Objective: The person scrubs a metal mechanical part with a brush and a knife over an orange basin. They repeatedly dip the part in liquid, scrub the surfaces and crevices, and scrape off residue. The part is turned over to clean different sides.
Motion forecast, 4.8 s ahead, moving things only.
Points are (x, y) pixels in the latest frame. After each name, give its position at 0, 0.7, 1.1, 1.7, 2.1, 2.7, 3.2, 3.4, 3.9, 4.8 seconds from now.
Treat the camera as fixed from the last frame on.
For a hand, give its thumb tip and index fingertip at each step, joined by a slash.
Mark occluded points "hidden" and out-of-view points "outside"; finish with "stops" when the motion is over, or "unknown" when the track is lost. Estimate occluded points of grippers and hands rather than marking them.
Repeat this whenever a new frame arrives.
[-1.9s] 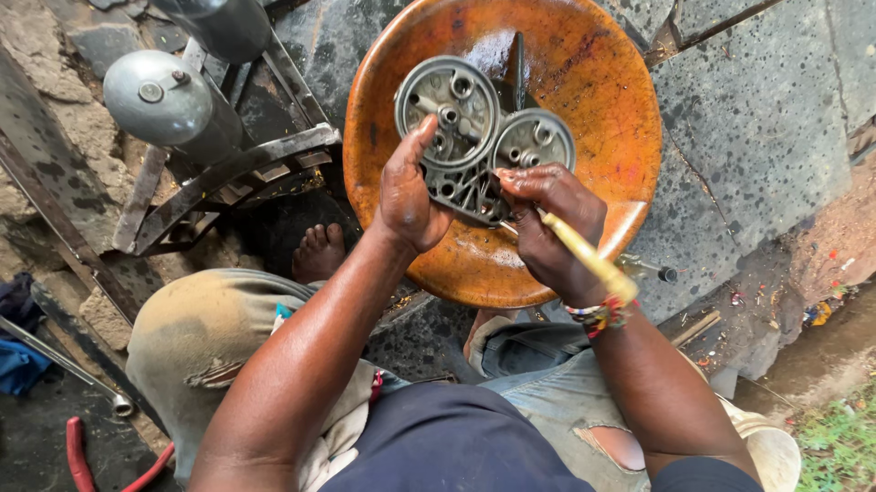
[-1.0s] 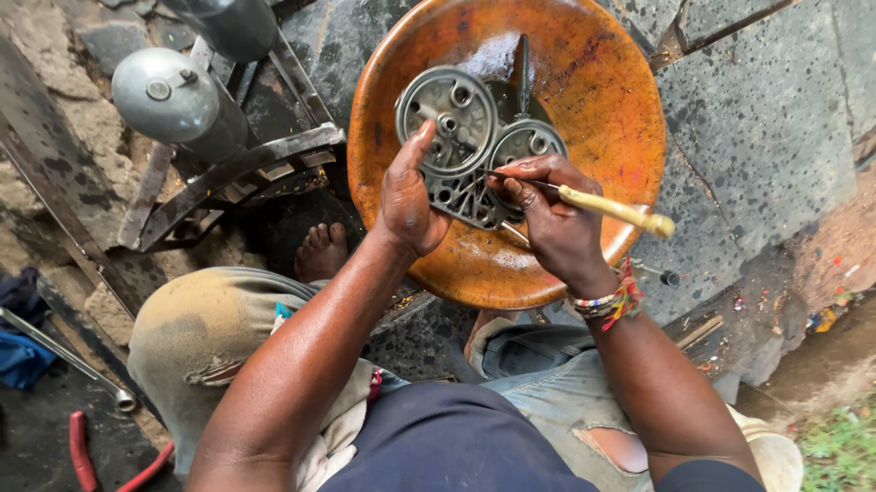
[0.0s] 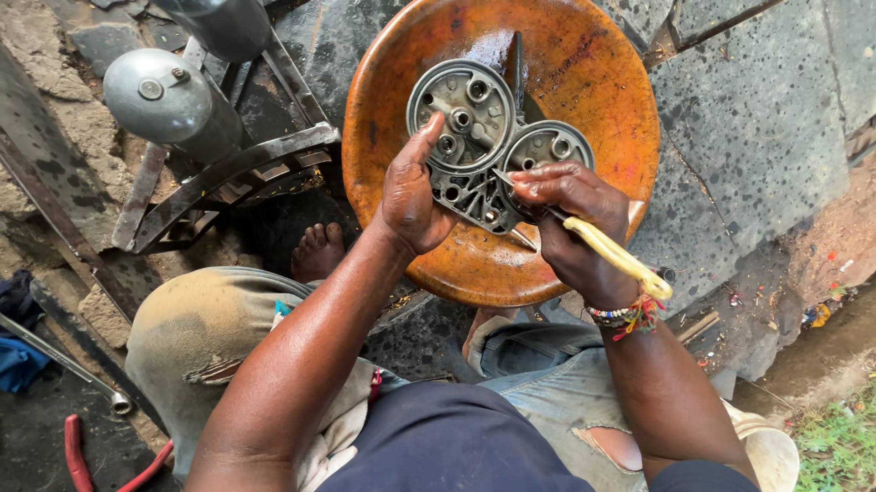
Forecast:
metal filter housing with two round discs: (497, 146) (487, 144) (480, 142) (473, 139) (473, 140) (487, 150) (494, 157) (485, 152) (470, 143) (486, 148)
knife with pale yellow handle: (576, 225) (553, 219) (573, 188) (546, 233) (554, 212) (583, 206) (565, 207) (585, 178) (502, 253) (560, 234)
left hand: (434, 115)/(480, 111) (449, 128)/(474, 125) (436, 132)/(453, 128) (434, 131)/(455, 117) (423, 127)/(458, 115) (428, 120)/(472, 114) (466, 144)/(484, 132) (447, 143)/(460, 132) (418, 127)/(451, 116) (422, 121)/(469, 115)
right hand: (526, 201)/(521, 194) (517, 187)/(517, 182) (517, 170)/(520, 172) (508, 190)/(509, 181) (505, 183)/(504, 177) (517, 190)/(517, 186) (519, 184)/(524, 184) (524, 171)/(528, 168) (487, 214)/(483, 192) (514, 190)/(515, 184)

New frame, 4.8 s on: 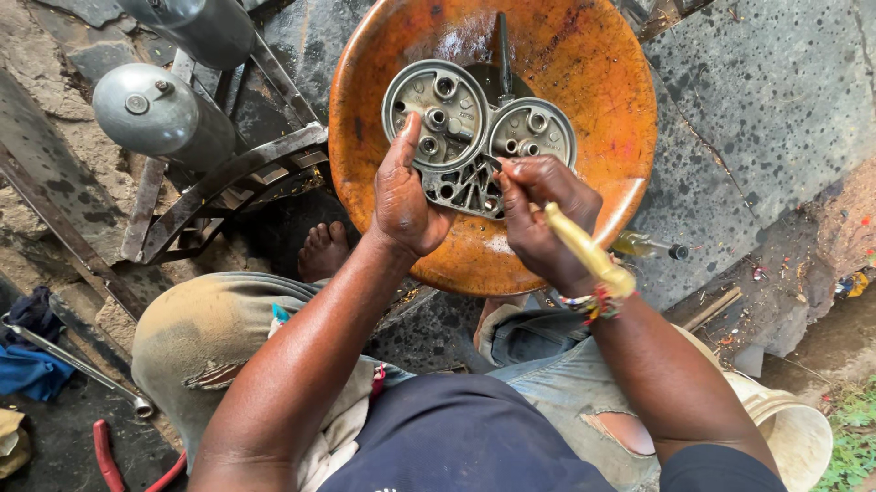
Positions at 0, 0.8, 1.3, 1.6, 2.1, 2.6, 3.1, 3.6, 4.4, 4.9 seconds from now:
metal filter housing with two round discs: (476, 138) (473, 136) (475, 157) (483, 146) (479, 145) (465, 146) (458, 142) (466, 147) stops
knife with pale yellow handle: (556, 220) (519, 232) (580, 162) (559, 200) (542, 232) (573, 183) (494, 254) (570, 156) (576, 188) (574, 169)
left hand: (409, 116)/(457, 106) (431, 126)/(463, 113) (419, 133)/(460, 125) (443, 184)/(446, 122) (447, 155)/(452, 124) (418, 143)/(432, 124) (403, 133)/(433, 120) (411, 136)/(435, 120) (405, 119)/(451, 112) (427, 142)/(433, 122)
right hand: (505, 179)/(506, 172) (501, 198)/(491, 181) (519, 170)/(524, 163) (527, 176)/(523, 169) (503, 191)/(503, 184) (513, 170)/(519, 167) (475, 220)/(467, 192) (511, 159)/(514, 156) (505, 180)/(512, 176) (512, 160)/(516, 156)

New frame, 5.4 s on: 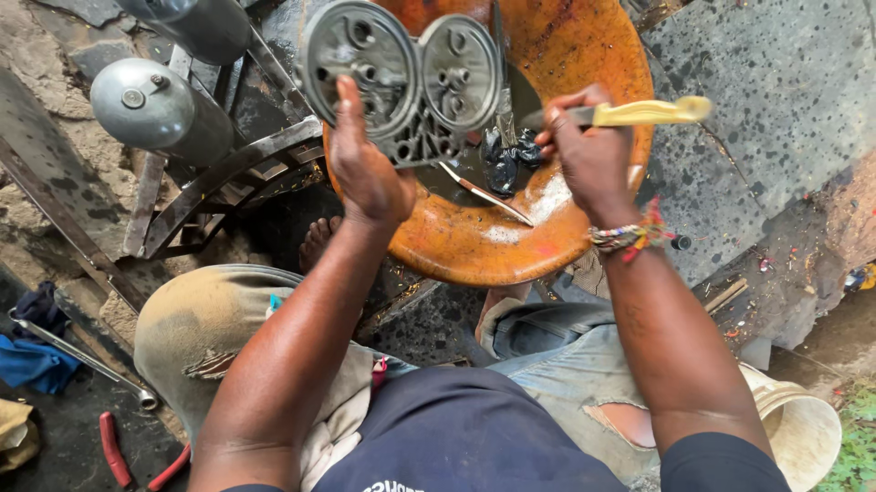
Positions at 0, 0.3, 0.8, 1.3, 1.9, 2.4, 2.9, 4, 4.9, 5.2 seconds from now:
metal filter housing with two round discs: (408, 87) (400, 87) (416, 92) (452, 108) (450, 113) (452, 117) (463, 114) (478, 132) (500, 145) (497, 138)
knife with pale yellow handle: (606, 115) (574, 124) (613, 112) (519, 201) (562, 162) (554, 169) (553, 187) (548, 203) (533, 249) (544, 251)
left hand: (338, 102)/(353, 72) (327, 95)/(346, 64) (346, 97)/(368, 69) (384, 112)/(401, 89) (383, 112)/(417, 87) (383, 109)/(429, 90) (394, 103)/(437, 84) (422, 108)/(461, 94) (424, 101)/(489, 104) (422, 98)/(487, 100)
right hand: (552, 108)/(558, 107) (522, 125)/(523, 123) (536, 113)/(536, 106) (478, 160)/(472, 144) (495, 139)/(498, 138) (484, 141)/(490, 144) (479, 168)/(482, 161) (495, 189)/(483, 178) (487, 209)/(472, 198) (492, 208)/(479, 201)

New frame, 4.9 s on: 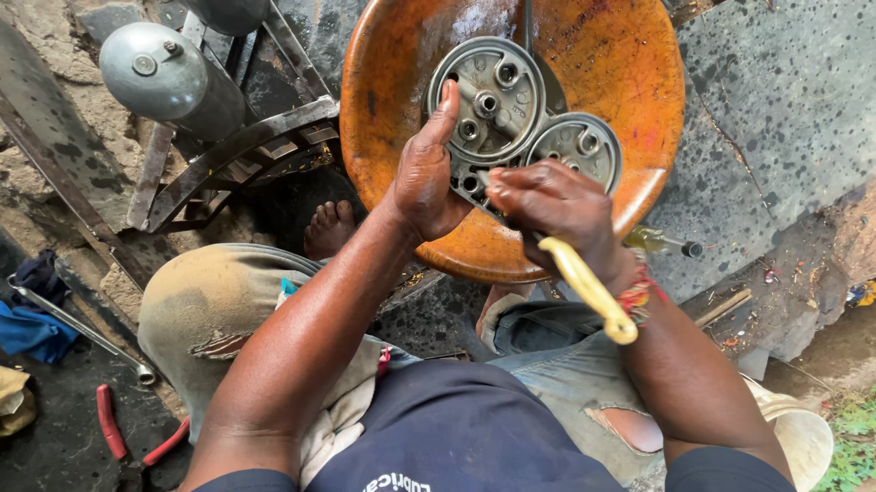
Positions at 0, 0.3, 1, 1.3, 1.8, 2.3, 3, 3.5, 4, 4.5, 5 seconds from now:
metal filter housing with two round discs: (520, 137) (518, 129) (521, 129) (512, 139) (514, 116) (475, 104) (467, 107) (464, 98) (480, 106) (484, 116) (485, 115)
knife with pale yellow handle: (550, 247) (561, 250) (544, 264) (542, 250) (572, 200) (523, 244) (579, 178) (560, 182) (551, 228) (542, 225) (562, 213)
left hand: (444, 87)/(511, 93) (442, 83)/(509, 89) (451, 98)/(491, 90) (445, 97)/(496, 97) (457, 121)/(457, 76) (420, 108)/(434, 84) (422, 137)/(434, 135) (418, 142)/(431, 142) (425, 122)/(430, 94) (412, 101)/(462, 88) (416, 105)/(448, 90)
right hand: (504, 204)/(490, 191) (509, 203)/(497, 195) (500, 212)/(494, 200) (494, 202)/(487, 199) (512, 172)/(513, 174) (488, 181)/(489, 175) (501, 161)/(501, 162) (505, 162)/(501, 161) (490, 181)/(494, 170) (491, 193)/(495, 171) (496, 184)/(493, 176)

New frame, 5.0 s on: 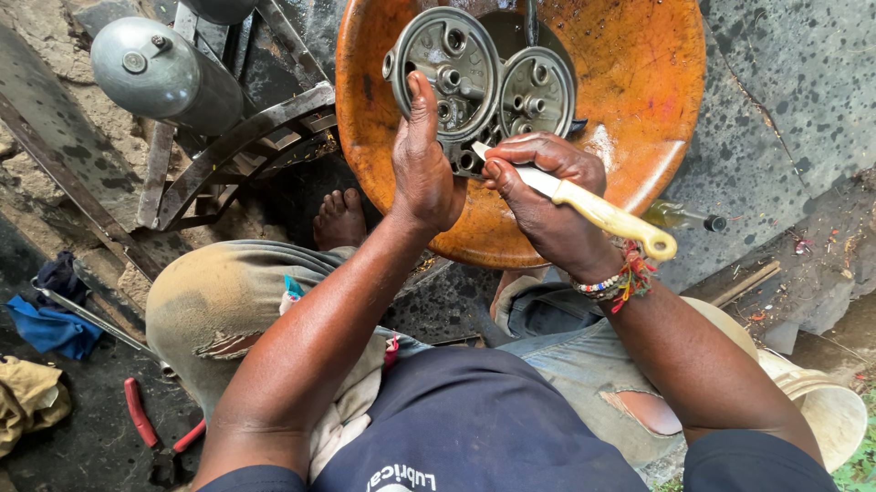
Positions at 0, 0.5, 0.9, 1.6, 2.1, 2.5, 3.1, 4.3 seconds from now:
metal filter housing with two round discs: (482, 93) (486, 90) (497, 102) (491, 105) (479, 91) (475, 82) (468, 102) (472, 84)
knife with pale yellow handle: (565, 193) (577, 173) (584, 154) (549, 216) (561, 159) (562, 155) (579, 156) (562, 162)
left hand: (407, 86)/(443, 68) (407, 86)/(443, 68) (416, 83)/(473, 71) (449, 101)/(461, 59) (413, 91)/(424, 53) (407, 63)/(460, 45) (403, 66)/(470, 61) (438, 105)/(428, 57)
right hand: (494, 166)/(490, 158) (503, 154)/(494, 148) (504, 153)/(496, 155) (488, 192)/(485, 178) (502, 157)/(490, 151) (504, 154)/(491, 149) (500, 159)/(493, 147) (519, 155)/(502, 152)

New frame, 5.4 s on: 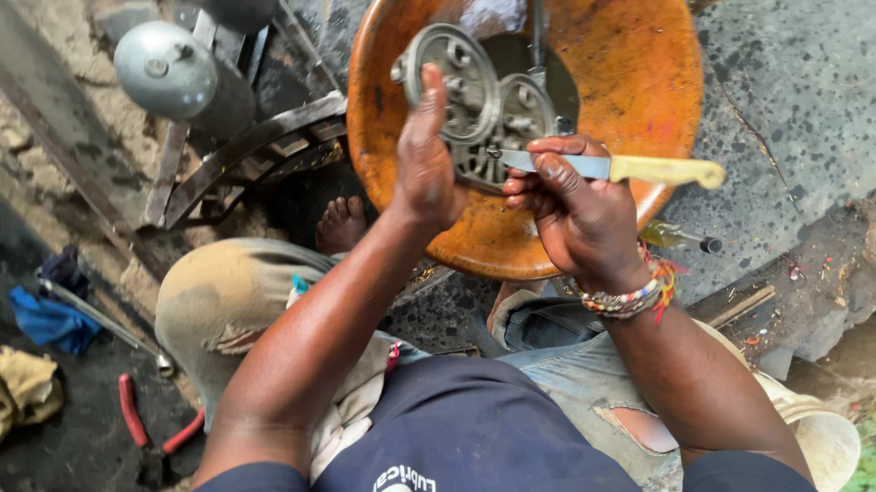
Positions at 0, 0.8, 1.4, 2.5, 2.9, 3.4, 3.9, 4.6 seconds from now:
metal filter housing with two round discs: (479, 111) (476, 113) (491, 120) (489, 122) (471, 103) (460, 98) (437, 93) (464, 119)
knife with pale yellow handle: (612, 168) (587, 221) (616, 159) (568, 168) (577, 171) (573, 177) (618, 169) (554, 277)
left hand: (436, 92)/(454, 63) (425, 77)/(447, 70) (436, 77)/(472, 71) (458, 117)/(448, 70) (432, 131)/(422, 93) (419, 112)/(421, 81) (412, 105)/(403, 69) (445, 138)/(426, 84)
right hand: (551, 162)/(541, 148) (500, 200)/(491, 183) (532, 162)/(528, 145) (498, 185)/(492, 175) (518, 172)/(512, 171) (525, 174)/(514, 171) (555, 168)/(544, 161) (504, 216)/(494, 206)

